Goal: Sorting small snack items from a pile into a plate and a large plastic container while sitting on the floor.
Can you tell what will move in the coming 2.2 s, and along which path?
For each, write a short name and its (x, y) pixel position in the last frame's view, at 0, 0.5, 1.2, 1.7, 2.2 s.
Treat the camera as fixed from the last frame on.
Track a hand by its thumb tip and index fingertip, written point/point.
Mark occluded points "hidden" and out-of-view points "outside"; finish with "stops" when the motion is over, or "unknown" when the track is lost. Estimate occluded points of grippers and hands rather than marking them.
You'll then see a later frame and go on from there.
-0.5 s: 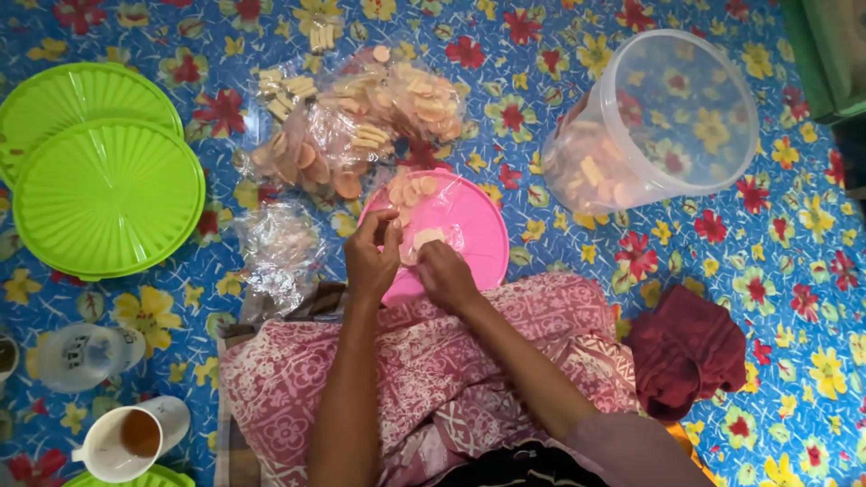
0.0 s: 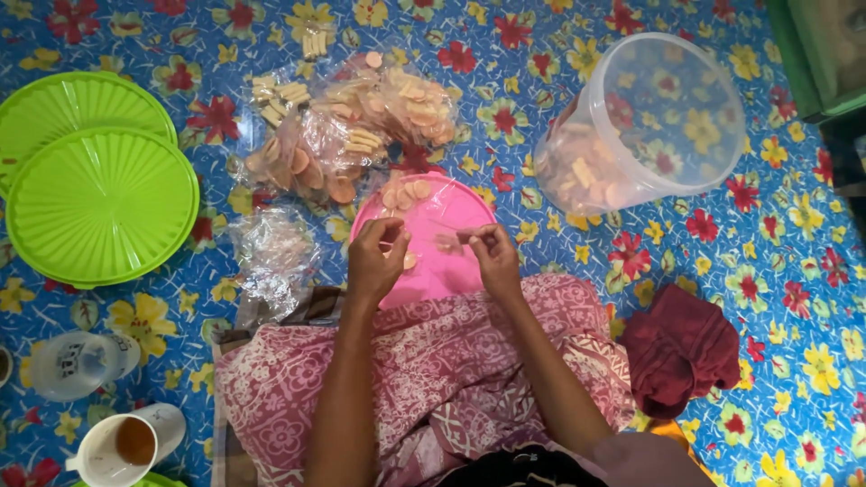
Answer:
small clear plastic snack bag: (441, 242) (439, 250) (447, 256) (437, 255) (431, 258)
left hand: (409, 234)/(403, 222) (419, 256)/(418, 244) (415, 242)/(413, 234) (432, 256)/(428, 253) (434, 257)/(432, 257)
right hand: (470, 238)/(474, 234) (478, 238)/(482, 236) (491, 249)/(495, 245) (454, 264)/(459, 241) (438, 259)/(438, 259)

